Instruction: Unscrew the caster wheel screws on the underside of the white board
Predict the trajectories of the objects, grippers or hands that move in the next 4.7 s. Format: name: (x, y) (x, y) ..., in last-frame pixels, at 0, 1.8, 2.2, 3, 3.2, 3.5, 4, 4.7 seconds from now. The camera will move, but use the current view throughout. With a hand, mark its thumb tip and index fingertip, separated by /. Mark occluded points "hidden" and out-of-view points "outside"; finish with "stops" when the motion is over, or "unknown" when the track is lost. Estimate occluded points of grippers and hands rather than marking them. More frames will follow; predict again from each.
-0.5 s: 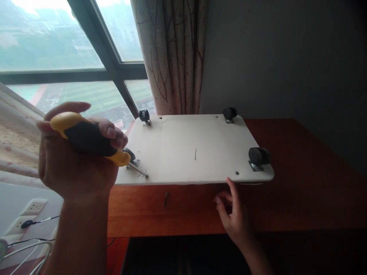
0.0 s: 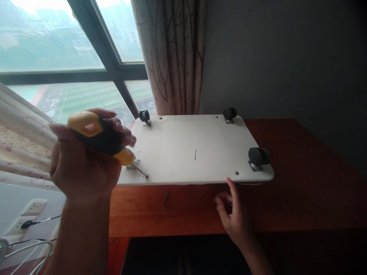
yellow and black screwdriver: (109, 142) (110, 141) (103, 144) (105, 143) (110, 142) (113, 148) (111, 142) (101, 151)
left hand: (21, 106)/(102, 118) (58, 123)/(97, 114) (73, 129)/(73, 122) (89, 131)/(87, 125) (85, 133)/(93, 121) (74, 150)/(100, 126) (69, 135)/(102, 114) (94, 145)/(94, 121)
right hand: (219, 201)/(227, 178) (220, 201)/(226, 179) (219, 200)/(226, 178) (220, 201)/(226, 178) (219, 201)/(226, 178) (220, 201)/(226, 178) (221, 201)/(227, 179) (166, 203)/(167, 197)

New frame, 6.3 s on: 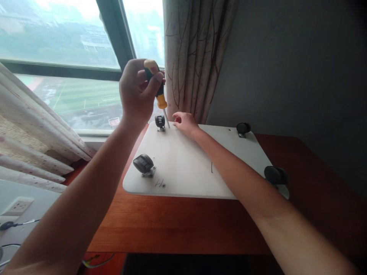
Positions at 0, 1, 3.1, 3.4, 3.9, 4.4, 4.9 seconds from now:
yellow and black screwdriver: (159, 92) (173, 90) hidden (170, 88) (165, 89) (171, 90) (169, 90)
left hand: (164, 78)/(157, 73) (179, 77)/(169, 74) unknown
right hand: (170, 120)/(173, 114) (230, 217)/(236, 196) stops

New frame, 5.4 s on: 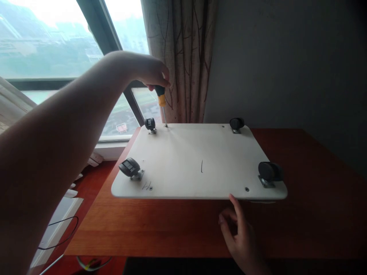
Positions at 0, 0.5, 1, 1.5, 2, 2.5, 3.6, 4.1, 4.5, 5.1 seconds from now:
yellow and black screwdriver: (161, 92) (161, 94) (159, 94) (156, 93) (158, 93) (155, 94) (157, 95) (159, 96) (152, 95) (153, 95)

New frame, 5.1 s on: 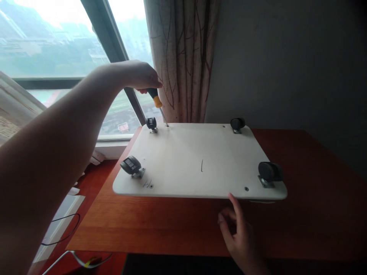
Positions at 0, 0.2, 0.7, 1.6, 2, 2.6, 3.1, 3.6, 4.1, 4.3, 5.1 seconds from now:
yellow and black screwdriver: (154, 95) (158, 94) (157, 94) (158, 94) (152, 96) (158, 95) (168, 97) (225, 201) hidden (297, 211) (270, 217)
left hand: (163, 88)/(156, 87) (163, 96)/(165, 78) (158, 98)/(154, 84) (162, 94)/(155, 86) (159, 94)/(153, 83) (164, 92)/(156, 83) (167, 93)/(161, 80) (213, 230)/(217, 217) (223, 256)/(240, 244) (187, 230)/(202, 223) (139, 203)/(142, 204)
right hand: (223, 217)/(229, 194) (222, 217)/(228, 194) (222, 217)/(228, 193) (223, 218)/(228, 194) (223, 218)/(228, 194) (222, 217)/(228, 193) (223, 217)/(228, 193) (237, 235)/(228, 204) (307, 226)/(296, 212) (289, 202)/(290, 201) (268, 195)/(273, 198)

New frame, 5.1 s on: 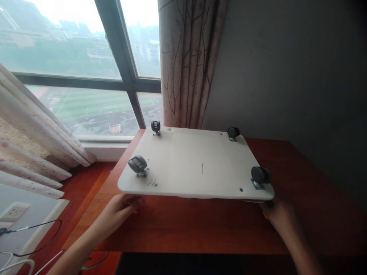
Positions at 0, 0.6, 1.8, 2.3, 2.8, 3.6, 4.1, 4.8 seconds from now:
white board with caster wheels: (197, 162) (197, 162) (197, 162) (199, 146) (198, 161) (197, 169) stops
left hand: (141, 202)/(144, 203) (135, 167)/(134, 160) (143, 150)/(145, 155) (127, 146)/(130, 145) (125, 147)/(128, 142) (137, 163)/(142, 153) (140, 164)/(145, 155) (129, 170)/(132, 165)
right hand: (260, 199)/(264, 202) (264, 199)/(263, 199) (251, 158)/(247, 161) (268, 156)/(265, 153) (272, 160)/(267, 155) (259, 170)/(250, 160) (255, 171)/(247, 162) (265, 192)/(259, 178)

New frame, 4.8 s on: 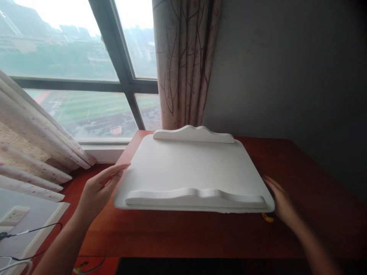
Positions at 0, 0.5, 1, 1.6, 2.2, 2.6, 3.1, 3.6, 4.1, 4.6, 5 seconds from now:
yellow and black screwdriver: (266, 215) (268, 221) (276, 193) (214, 173) (267, 158) stops
white board with caster wheels: (194, 169) (194, 168) (194, 169) (194, 169) (191, 169) (216, 164) (241, 156) (252, 153) stops
left hand: (125, 172)/(129, 167) (138, 202)/(138, 191) (138, 201)/(138, 191) (137, 201)/(138, 191) (137, 201)/(139, 191) (167, 190)/(168, 183) (210, 175)/(210, 170) (228, 170)/(226, 165) (222, 166)/(225, 163) (192, 176)/(192, 183) (192, 177)/(190, 184)
right hand: (266, 192)/(260, 178) (266, 204)/(259, 197) (279, 200)/(282, 195) (225, 173)/(222, 172) (232, 183)/(226, 176) (259, 185)/(251, 184) (288, 170)/(281, 172) (300, 168)/(294, 167) (318, 160)/(306, 154) (198, 174)/(196, 187) (196, 175)/(197, 186)

